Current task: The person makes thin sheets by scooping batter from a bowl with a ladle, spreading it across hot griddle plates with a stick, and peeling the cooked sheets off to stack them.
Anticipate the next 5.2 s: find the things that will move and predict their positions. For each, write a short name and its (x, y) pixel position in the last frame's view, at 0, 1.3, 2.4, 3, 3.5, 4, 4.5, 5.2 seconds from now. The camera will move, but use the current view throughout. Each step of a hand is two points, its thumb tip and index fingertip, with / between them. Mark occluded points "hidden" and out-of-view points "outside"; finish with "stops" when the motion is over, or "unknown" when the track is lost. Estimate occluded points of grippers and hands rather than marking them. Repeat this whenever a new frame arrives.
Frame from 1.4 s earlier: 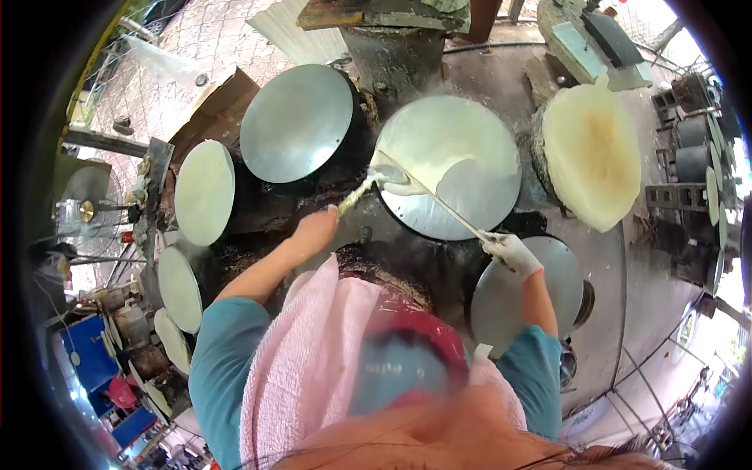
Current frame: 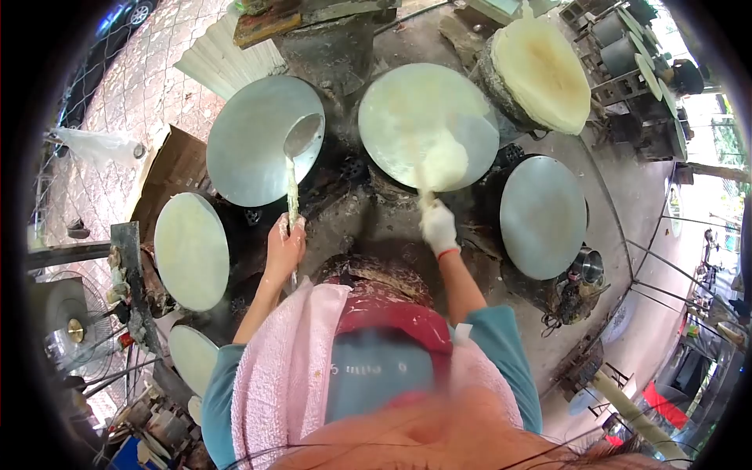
metal ladle: (291, 182) (364, 177) (462, 104) (422, 132) (520, 119) (589, 226) (564, 155) (513, 195)
long wooden spreading stick: (422, 182) (481, 110) (484, 197) (430, 180) (454, 194) (577, 253) (577, 242) (586, 231)
left hand: (301, 220)/(301, 227) (375, 219)/(375, 225) (457, 113)/(454, 118) (428, 135)/(430, 139) (516, 127)/(512, 142) (585, 241)/(579, 244) (554, 192)/(550, 186) (508, 232)/(506, 236)
right hand: (425, 202)/(426, 207) (489, 126)/(495, 117) (483, 226)/(484, 218) (428, 208)/(423, 205) (467, 239)/(468, 230) (556, 289)/(562, 286) (556, 274)/(559, 269) (572, 270)/(572, 263)

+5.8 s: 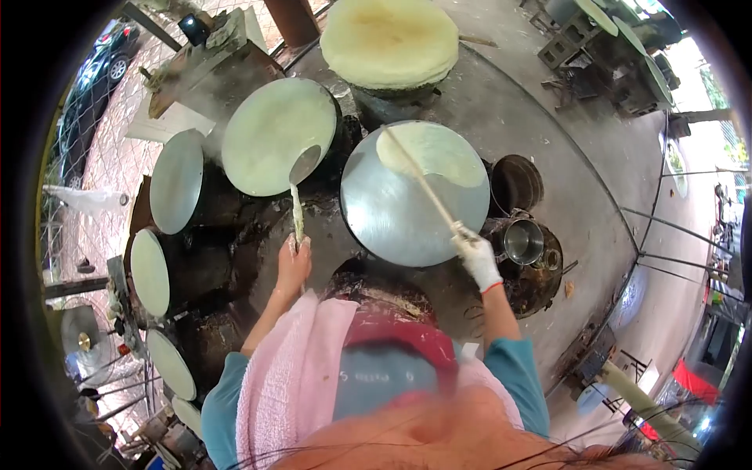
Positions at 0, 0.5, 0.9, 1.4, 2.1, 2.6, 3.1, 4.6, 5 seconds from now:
metal ladle: (296, 202) (297, 212) (298, 220) (332, 199) (287, 237) (235, 263) (254, 282) (302, 299) (324, 292)
long wooden spreading stick: (424, 184) (444, 166) (428, 167) (407, 189) (352, 227) (374, 267) (376, 236) (489, 223) (467, 245)
left hand: (307, 239)/(306, 247) (309, 248)/(309, 255) (309, 253)/(303, 260) (320, 232)/(314, 231) (286, 280)/(283, 273) (245, 296)/(245, 296) (269, 309)/(270, 312) (321, 324)/(323, 330) (341, 321)/(343, 325)
right hand: (456, 237)/(455, 226) (474, 212)/(471, 205) (471, 210)/(467, 202) (461, 222)/(457, 216) (348, 253)/(345, 257) (373, 265)/(363, 275) (398, 288)/(406, 290) (476, 272)/(483, 258) (465, 291)/(465, 281)

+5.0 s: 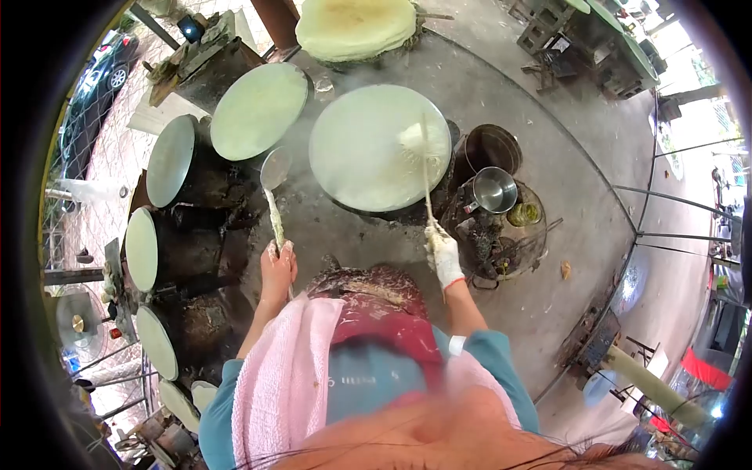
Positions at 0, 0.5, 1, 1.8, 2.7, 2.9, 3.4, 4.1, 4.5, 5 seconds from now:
metal ladle: (274, 211) (280, 193) (339, 151) (250, 259) (309, 438) (323, 437) (335, 448) outside (174, 374) (98, 184)
long wooden spreading stick: (427, 182) (395, 168) (386, 222) (355, 205) (275, 393) (290, 399) (334, 411) (224, 354) (196, 277) (182, 128)
left hand: (290, 243)/(292, 248) (291, 222)/(288, 230) (343, 165)/(341, 171) (254, 276)/(264, 281) (319, 440)/(326, 440) (332, 438)/(341, 437) (342, 450)/(338, 445) outside (181, 382)/(180, 377) (99, 189)/(103, 185)
right hand: (429, 230)/(430, 222) (416, 217)/(418, 208) (378, 250)/(386, 240) (392, 242)/(395, 228) (302, 392)/(294, 382) (311, 391)/(304, 383) (346, 384)/(343, 378) (256, 339)/(250, 333) (229, 283)/(227, 273) (200, 157)/(206, 146)

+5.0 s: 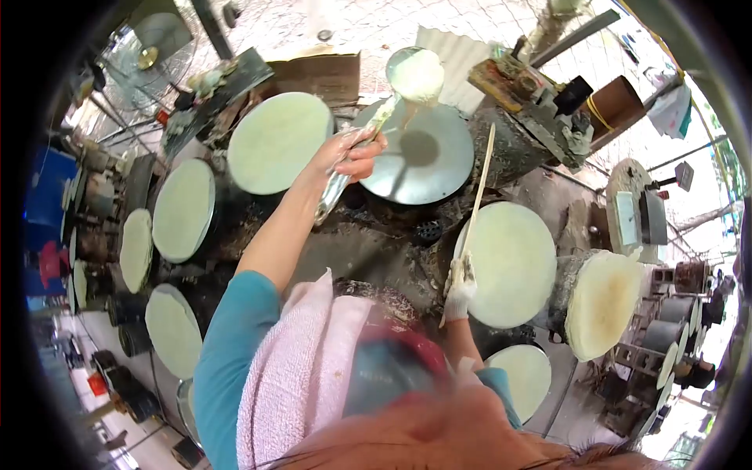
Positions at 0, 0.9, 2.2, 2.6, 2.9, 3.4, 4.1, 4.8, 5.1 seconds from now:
metal ladle: (378, 120) (358, 87) (310, 122) (313, 132) (310, 136) (306, 150) (338, 140) (288, 132) (263, 148)
long wooden spreading stick: (478, 200) (465, 160) (424, 130) (413, 134) (415, 129) (403, 138) (406, 144) (348, 152) (389, 180)
left hand: (368, 126)/(384, 142) (357, 106)/(357, 105) (317, 142)/(317, 148) (321, 152)/(319, 159) (319, 158)/(316, 165) (312, 169)/(309, 177) (324, 165)/(316, 165) (280, 158)/(281, 158) (258, 176)/(260, 178)
right hand: (454, 264)/(465, 255) (449, 205)/(465, 201) (438, 169)/(436, 168) (440, 169)/(438, 169) (444, 162)/(440, 163) (449, 166)/(444, 167) (444, 166)/(440, 167) (340, 169)/(335, 176) (376, 188)/(369, 196)

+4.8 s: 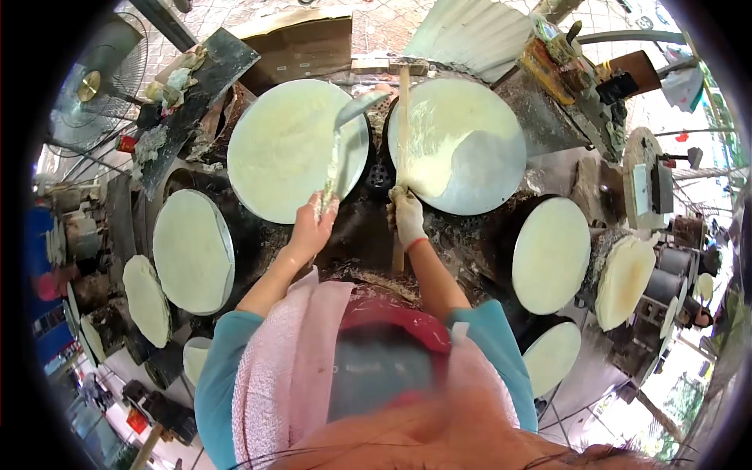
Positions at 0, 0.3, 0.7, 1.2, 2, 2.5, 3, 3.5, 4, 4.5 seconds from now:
metal ladle: (335, 162) (295, 182) (304, 196) (356, 211) (376, 212) (424, 203) (446, 164) (468, 161) (428, 187) (235, 295)
long wooden spreading stick: (402, 164) (455, 196) (479, 177) (488, 196) (507, 134) (515, 219) (526, 216) (484, 220) (518, 209) (392, 209)
left hand: (335, 203)/(332, 198) (302, 224)/(303, 223) (316, 235)/(317, 238) (370, 249)/(368, 251) (393, 253)/(391, 257) (431, 243)/(429, 249) (449, 186)/(443, 195) (475, 180)/(474, 183) (415, 196)/(425, 198) (245, 310)/(260, 313)
right hand: (396, 189)/(389, 196) (441, 207)/(432, 214) (470, 213)/(469, 219) (492, 216)/(489, 221) (521, 165)/(532, 155) (517, 235)/(512, 232) (527, 229)/(522, 237) (483, 244)/(476, 249) (517, 233)/(512, 229) (426, 255)/(425, 244)

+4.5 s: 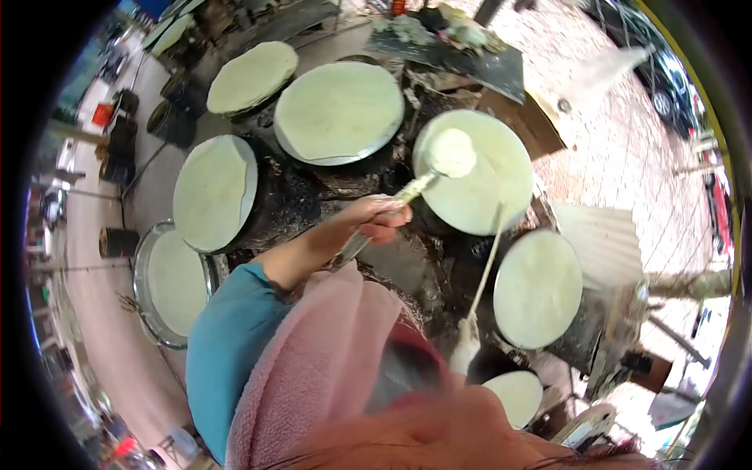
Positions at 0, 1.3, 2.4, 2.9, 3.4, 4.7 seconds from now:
metal ladle: (414, 188) (142, 315) (130, 286) (129, 288) (134, 284) (177, 271)
long wooden spreading stick: (485, 276) (134, 163) (211, 116) (150, 122) (129, 58) (196, 238)
thin round pale sheet: (214, 192) (214, 192) (208, 194) (177, 194) (176, 71) (240, 82)
left hand: (400, 203)/(406, 220) (146, 327)/(150, 320) (135, 305)/(134, 294) (132, 303)/(138, 296) (138, 294)/(141, 288) (180, 284)/(181, 286)
right hand: (469, 322)/(472, 315) (168, 140)/(167, 134) (221, 150)/(230, 144) (172, 156)/(173, 146) (151, 59)/(149, 55) (213, 280)/(218, 264)

